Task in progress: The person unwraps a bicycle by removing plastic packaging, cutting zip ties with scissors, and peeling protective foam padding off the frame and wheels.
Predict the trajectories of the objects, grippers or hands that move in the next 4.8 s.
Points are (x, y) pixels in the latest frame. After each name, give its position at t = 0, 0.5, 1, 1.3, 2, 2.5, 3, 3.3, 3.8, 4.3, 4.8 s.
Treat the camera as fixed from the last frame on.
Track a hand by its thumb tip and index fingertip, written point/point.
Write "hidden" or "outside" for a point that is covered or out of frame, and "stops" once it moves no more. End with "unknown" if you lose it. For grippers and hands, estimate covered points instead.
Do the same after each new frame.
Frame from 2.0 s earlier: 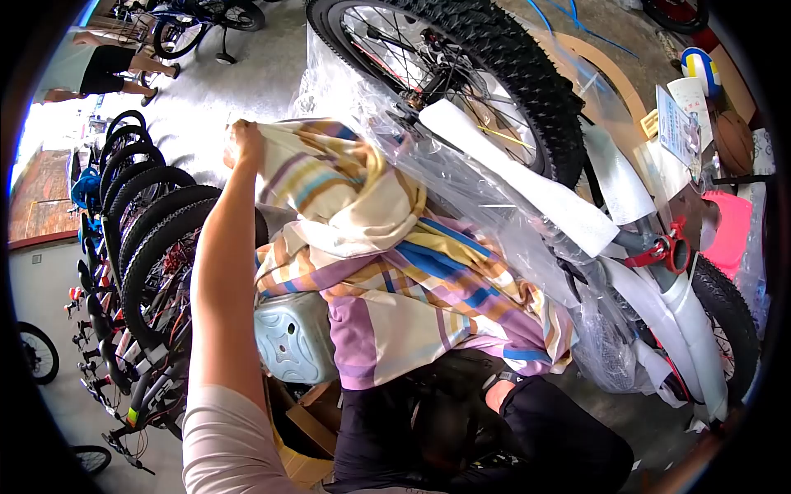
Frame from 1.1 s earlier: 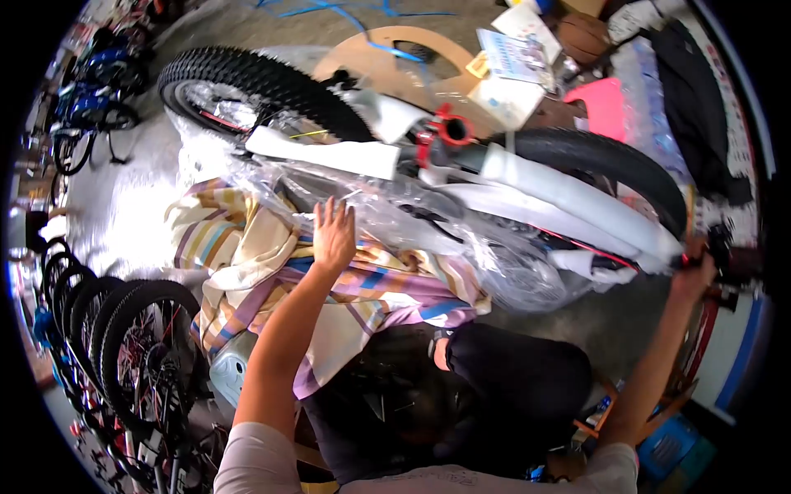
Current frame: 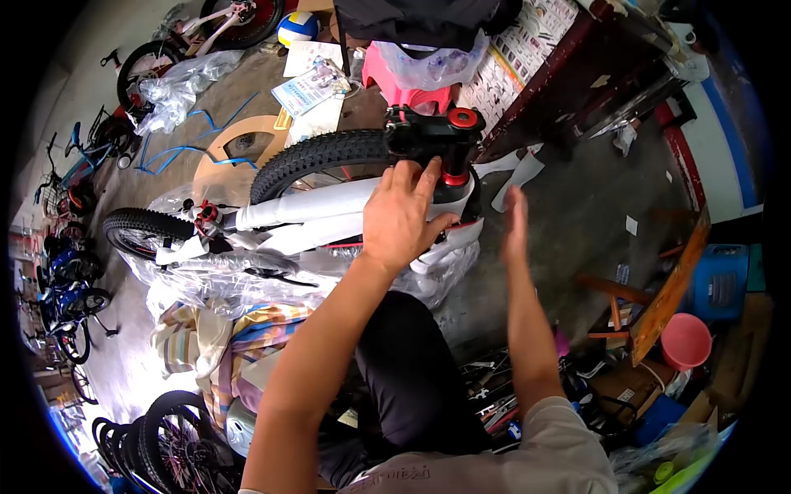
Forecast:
foam-wrapped mountain bicycle: (309, 210) (328, 207) (294, 247) (304, 203) hidden (116, 462) (134, 460) (137, 467) (133, 459) (124, 444) (141, 435)
large clear plastic bag: (278, 278) (278, 278) (278, 278) (278, 278) (278, 278) (278, 278) (279, 297) (253, 331) (279, 310) (257, 241) (228, 265)
left hand: (452, 218)/(437, 163) (479, 135)/(466, 142) (472, 216)/(475, 196) unknown
right hand: (506, 202)/(502, 185) (485, 242)/(471, 231) (459, 266)/(466, 258) (467, 214)/(478, 190) (189, 441)/(124, 415) outside (336, 373)/(337, 373) (304, 468)/(266, 473) (370, 357)/(370, 356) (263, 320)/(247, 306) (123, 335)/(135, 341)

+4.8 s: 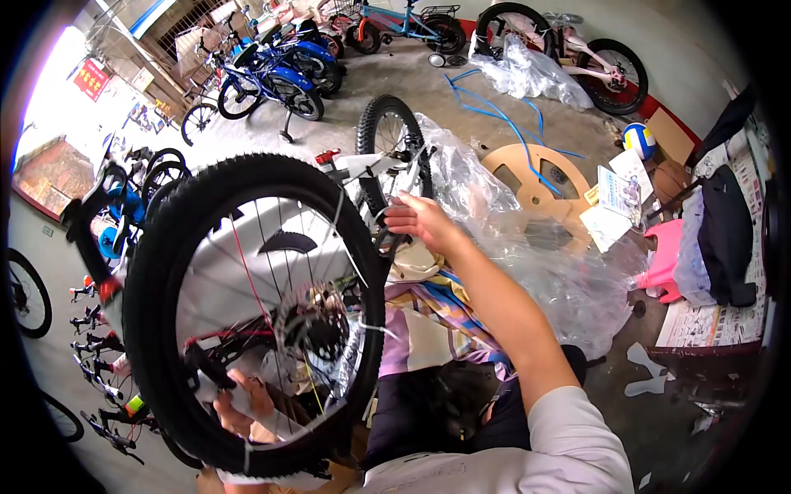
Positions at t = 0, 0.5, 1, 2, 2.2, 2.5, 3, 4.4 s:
foam-wrapped mountain bicycle: (290, 259) (361, 249) (353, 230) (605, 323) (609, 302) (599, 292) (585, 295) (557, 292)
left hand: (220, 395)/(244, 387) (370, 202)/(374, 209) (379, 201)/(377, 207) (313, 162)/(322, 161) (390, 129)/(393, 131) (444, 136)/(443, 138) (434, 147)/(433, 141) (471, 133)/(476, 136)
right hand: (402, 192)/(392, 202) (418, 177)/(407, 179) (405, 160)/(385, 163) (653, 359)/(653, 340) (649, 360)/(649, 342) (648, 352)/(649, 335) (637, 347)/(635, 336) (561, 295)/(565, 277)

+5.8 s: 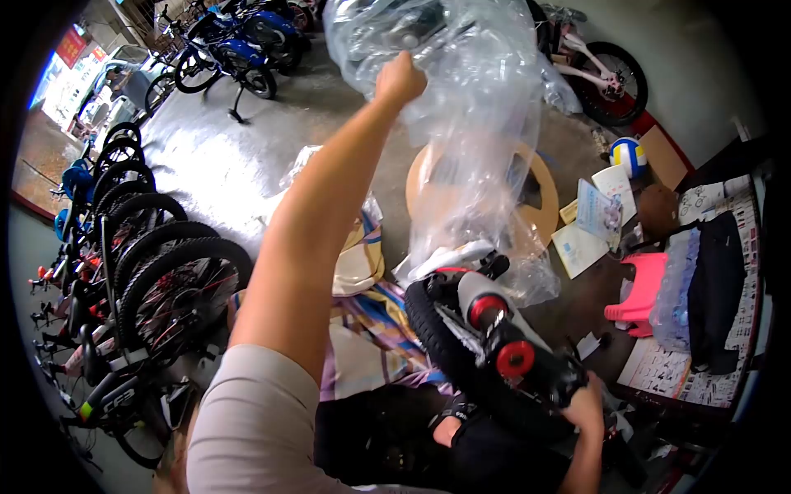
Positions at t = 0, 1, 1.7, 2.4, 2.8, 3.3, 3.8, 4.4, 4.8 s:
foam-wrapped mountain bicycle: (513, 352) hidden (531, 328) (530, 348) (537, 347) (529, 344) (520, 318) (521, 325) (513, 318)
striped cloth: (365, 315) (365, 315) (365, 315) (350, 308) (348, 301) (366, 325) (344, 305) (349, 305) (357, 318)
large clear plastic bag: (463, 111) hidden (371, 115) stops

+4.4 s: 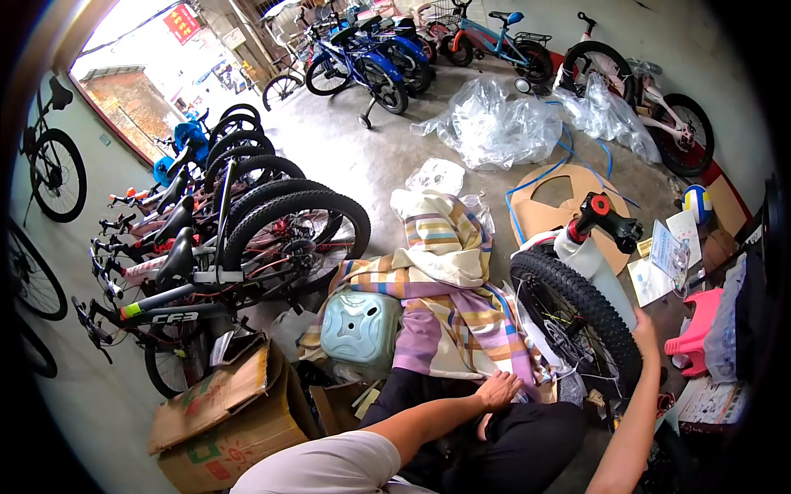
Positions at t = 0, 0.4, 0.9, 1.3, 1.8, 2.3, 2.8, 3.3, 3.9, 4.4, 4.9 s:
foam-wrapped mountain bicycle: (599, 315) (593, 312) (602, 329) (604, 323) (606, 321) (606, 320) (612, 326) (613, 330) (627, 332) (649, 395) (648, 381)
left hand: (510, 394)/(518, 381) (475, 418)/(482, 406) (479, 402)/(486, 391) (518, 388)/(525, 374) (519, 285)/(511, 286) (522, 280)/(516, 283) (524, 309)/(516, 306) (572, 354)/(580, 332) (582, 290)/(604, 271) (556, 325)/(572, 299) (485, 382)/(492, 363)
right hand: (623, 328)/(629, 315) (623, 318)/(627, 309) (624, 322)/(626, 302) (623, 322)/(624, 303) (623, 317)/(625, 298) (624, 323)/(627, 305) (625, 317)/(626, 298) (622, 326)/(623, 304) (638, 303)/(642, 287) (616, 310)/(631, 309) (635, 301)/(635, 309)

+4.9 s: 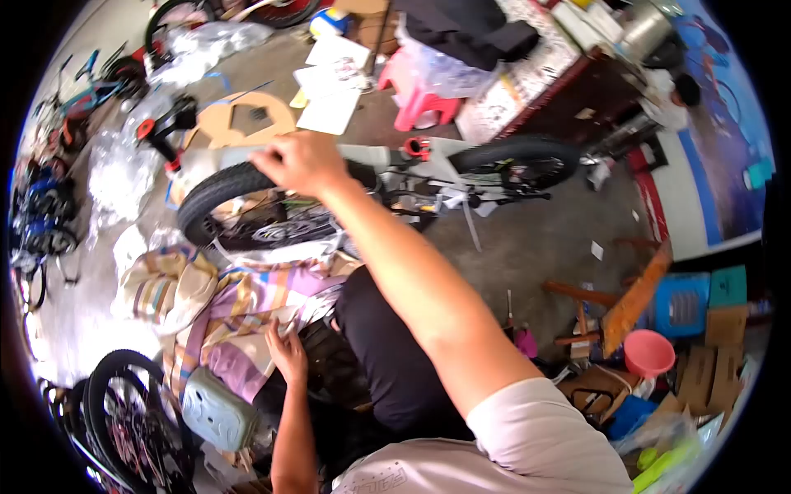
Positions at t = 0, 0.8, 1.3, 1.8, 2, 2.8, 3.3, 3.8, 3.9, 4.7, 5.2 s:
foam-wrapped mountain bicycle: (365, 179) (242, 192) (243, 195) (247, 209) (232, 209) (241, 218) (259, 204) (340, 188) (343, 186) (350, 180) (350, 182)
left hand: (291, 333)/(275, 319) (215, 242)/(221, 241) (220, 239)/(227, 239) (207, 256)/(205, 250) (214, 253)/(212, 245) (323, 341)/(326, 345) (293, 281)/(290, 275) (310, 207)/(301, 188) (310, 204)/(305, 186) (316, 189)/(306, 158) (315, 186)/(304, 161)
right hand: (256, 161)/(275, 160) (258, 162)/(261, 151) (258, 166)/(259, 152) (265, 156)/(263, 146) (257, 168)/(249, 151) (239, 189)/(226, 164) (264, 193)/(242, 172) (378, 218)/(392, 202) (370, 220)/(381, 212) (354, 196)/(345, 197) (359, 200)/(352, 202)

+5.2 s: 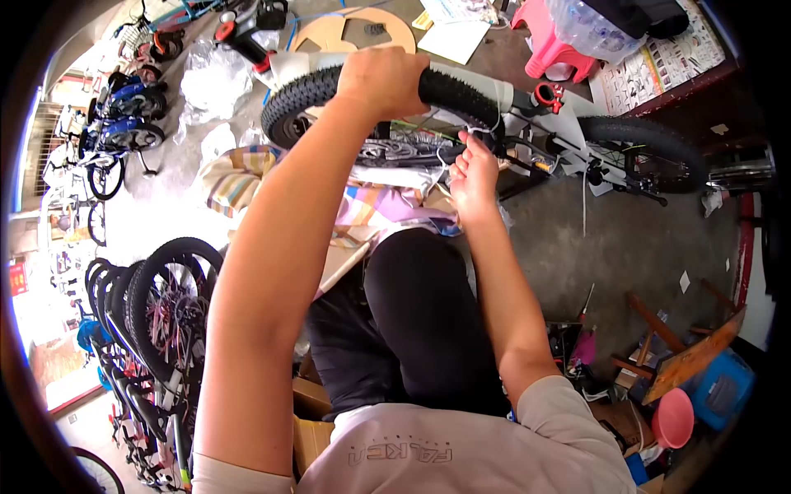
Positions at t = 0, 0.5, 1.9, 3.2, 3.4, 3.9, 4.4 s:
foam-wrapped mountain bicycle: (463, 111) (458, 111) (450, 111) (450, 111) (451, 114) (438, 103) (455, 106)
left hand: (421, 106)/(413, 76) (421, 106)/(412, 77) (501, 161)/(491, 165) (472, 151)/(485, 137) (472, 151)/(484, 136) (475, 134)/(482, 139) (467, 137)/(470, 139)
right hand: (470, 135)/(462, 135) (467, 131)/(459, 130) (493, 131)/(505, 120) (496, 137)/(501, 119) (490, 131)/(494, 107) (495, 136)/(494, 98) (497, 137)/(495, 100)

